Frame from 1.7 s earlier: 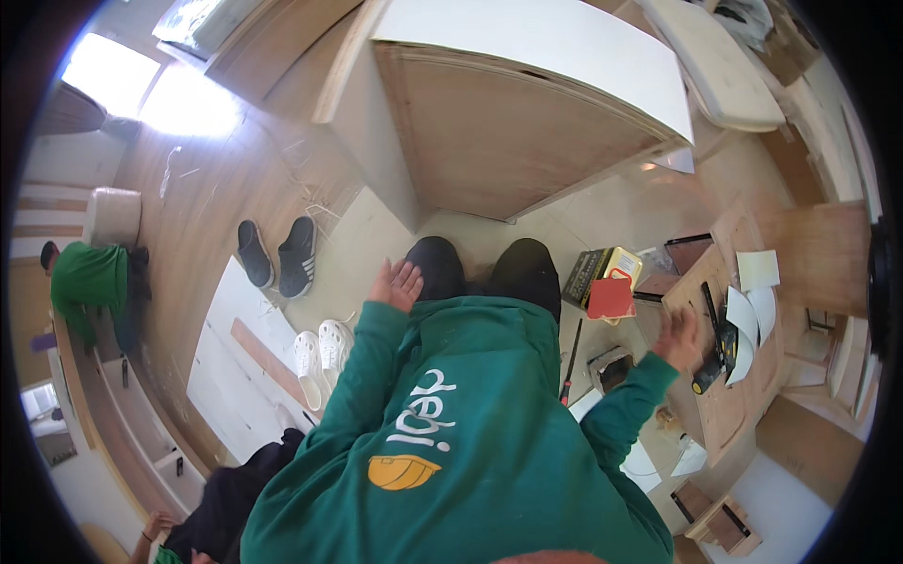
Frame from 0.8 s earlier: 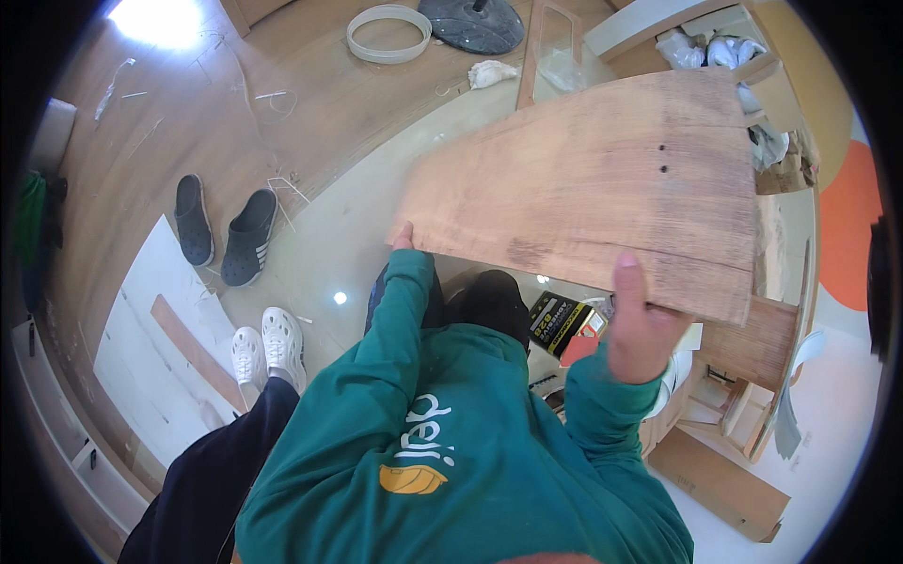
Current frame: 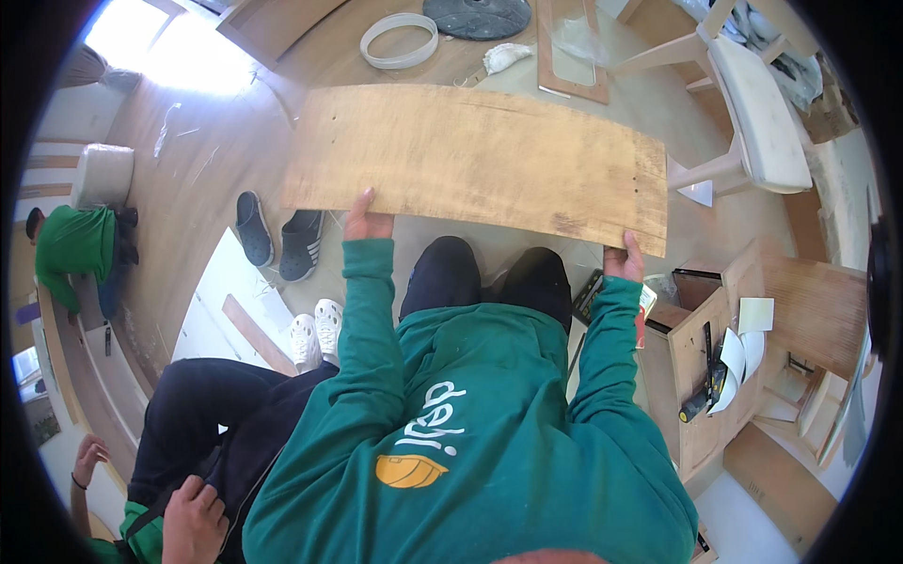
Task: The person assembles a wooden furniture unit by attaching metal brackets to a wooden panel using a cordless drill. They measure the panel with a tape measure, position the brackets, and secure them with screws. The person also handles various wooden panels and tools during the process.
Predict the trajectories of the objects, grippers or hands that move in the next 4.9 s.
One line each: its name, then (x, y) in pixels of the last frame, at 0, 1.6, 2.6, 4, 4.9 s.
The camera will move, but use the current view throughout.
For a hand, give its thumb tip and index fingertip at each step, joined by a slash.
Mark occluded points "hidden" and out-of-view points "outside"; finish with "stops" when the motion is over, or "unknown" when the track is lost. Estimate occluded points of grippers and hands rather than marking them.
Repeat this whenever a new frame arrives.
wooden drawer: (480, 158) (484, 181) stops
left hand: (368, 193)/(365, 175) (442, 291)/(441, 291) (218, 293)/(218, 287) (438, 192)/(426, 162) (435, 192)/(422, 163)
right hand: (626, 235)/(629, 219) (533, 283)/(534, 281) (489, 304)/(493, 291) (534, 337)/(570, 320) (543, 266)/(558, 243)

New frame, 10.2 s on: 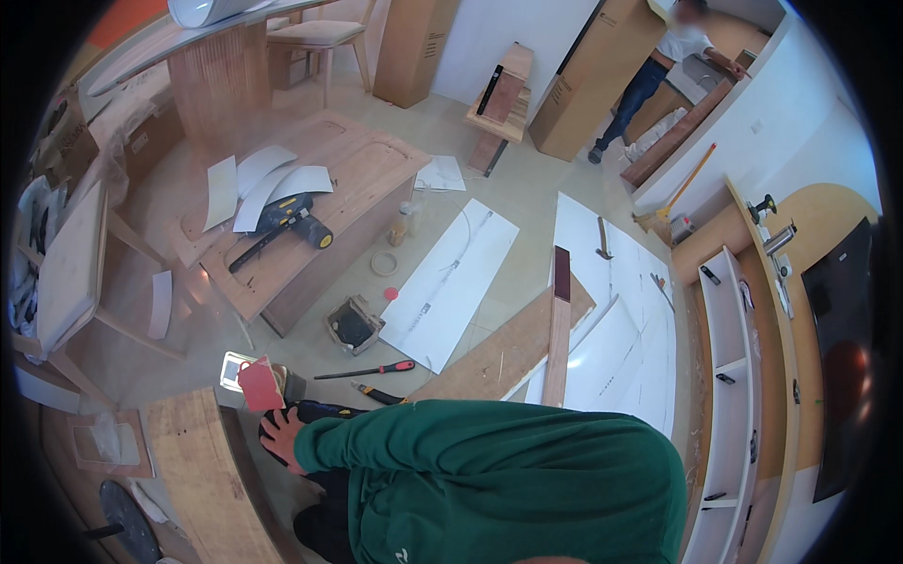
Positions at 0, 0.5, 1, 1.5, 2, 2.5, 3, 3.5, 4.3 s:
right hand: (297, 468)/(265, 436) (297, 468)/(267, 437) (297, 470)/(265, 438) (299, 463)/(270, 435) (298, 460)/(267, 431) (282, 477)/(252, 449) (270, 490)/(242, 480) (289, 522)/(267, 506) outside

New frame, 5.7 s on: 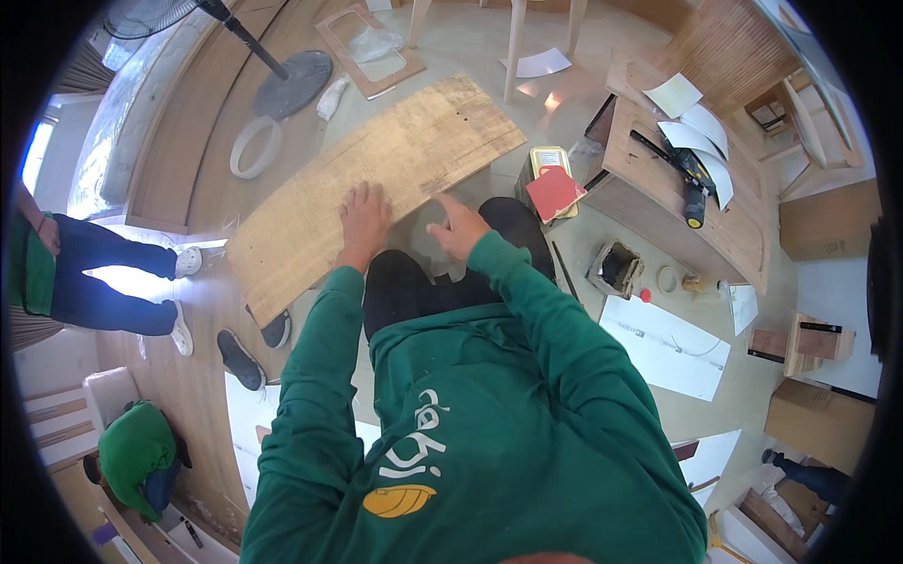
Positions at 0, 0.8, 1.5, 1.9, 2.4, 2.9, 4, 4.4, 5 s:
wooden drawer: (370, 180) (370, 180) (370, 180) (370, 180) (375, 164) (359, 201) (412, 157) (384, 191) (376, 180)
left hand: (386, 201)/(375, 186) (695, 456)/(677, 451) (624, 439)/(632, 434) (422, 247)/(421, 207) (317, 190)/(329, 162) (299, 167)/(307, 157) (321, 192)/(322, 175) (326, 215)/(325, 198) (310, 173)/(322, 155)
right hand: (431, 230)/(437, 203) (659, 138)/(654, 141) (710, 121)/(702, 121) (605, 179)/(599, 180) (507, 285)/(516, 262) (512, 292)/(522, 268) (500, 285)/(513, 265) (499, 278)/(511, 257) (493, 278)/(500, 254)

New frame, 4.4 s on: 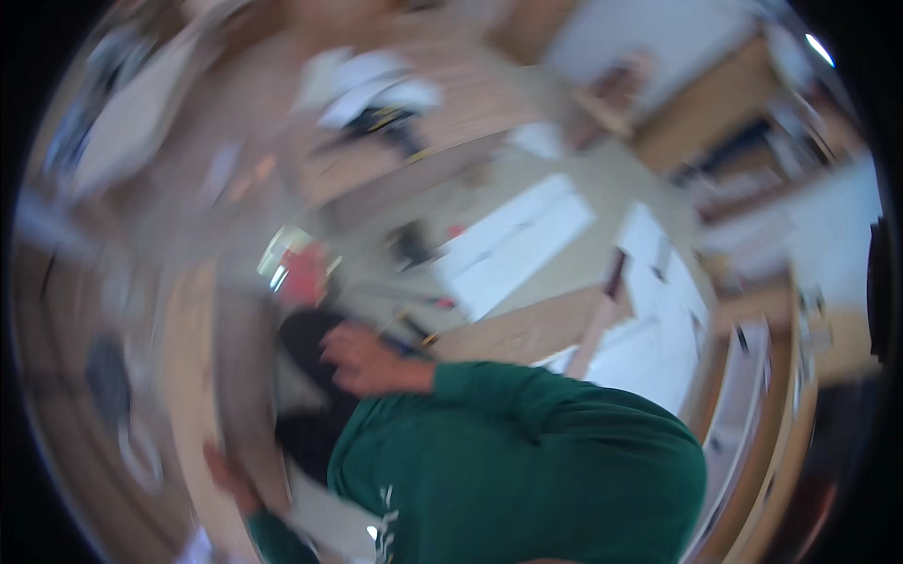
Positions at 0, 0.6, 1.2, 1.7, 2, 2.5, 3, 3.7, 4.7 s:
wooden drawer: (226, 395) (213, 394) (222, 390) (205, 400) stops
left hand: (219, 454)/(205, 445) (179, 441)/(170, 421) (177, 440)/(169, 422) (224, 450)/(213, 448) (299, 449)/(292, 446) (293, 439)/(285, 438) (291, 439)/(283, 435) (275, 424)/(270, 415) (321, 403)/(307, 392)
right hand: (339, 376)/(327, 357) (336, 382)/(319, 365) (326, 396)/(308, 375) (292, 463)/(274, 454) (365, 311)/(360, 312) (459, 373)/(462, 375) (478, 421)/(478, 421) (489, 411)/(498, 407) (464, 417)/(472, 401)

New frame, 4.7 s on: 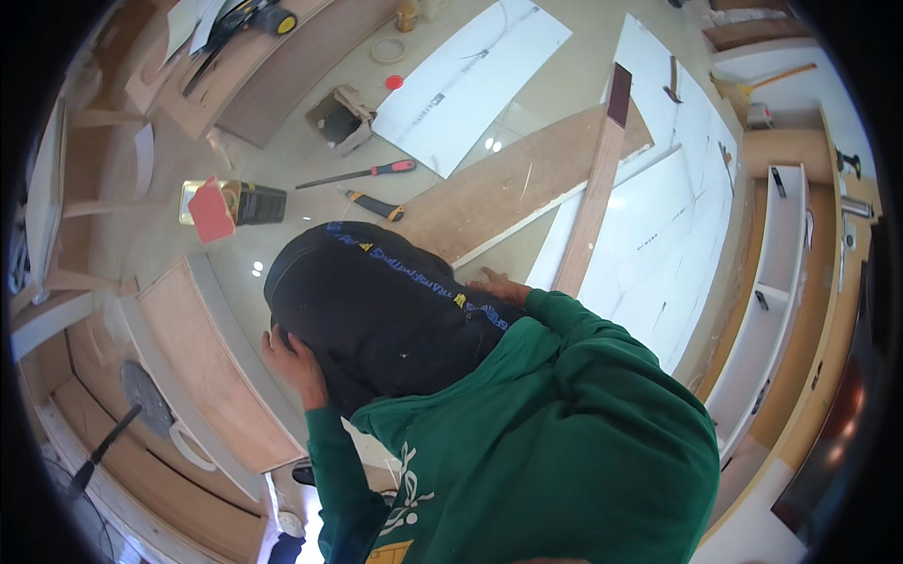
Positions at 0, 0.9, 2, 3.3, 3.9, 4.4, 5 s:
left hand: (292, 335)/(277, 328) (303, 347)/(282, 356) (321, 397)/(311, 399) (348, 421)/(347, 422) (519, 397)/(535, 398) (526, 378)/(552, 369) (519, 397)/(541, 388)
right hand: (471, 294)/(481, 270) (330, 200)/(331, 200) (324, 154)/(325, 146) (282, 413)/(276, 413) outside (324, 405)/(324, 410) (311, 386)/(306, 384)

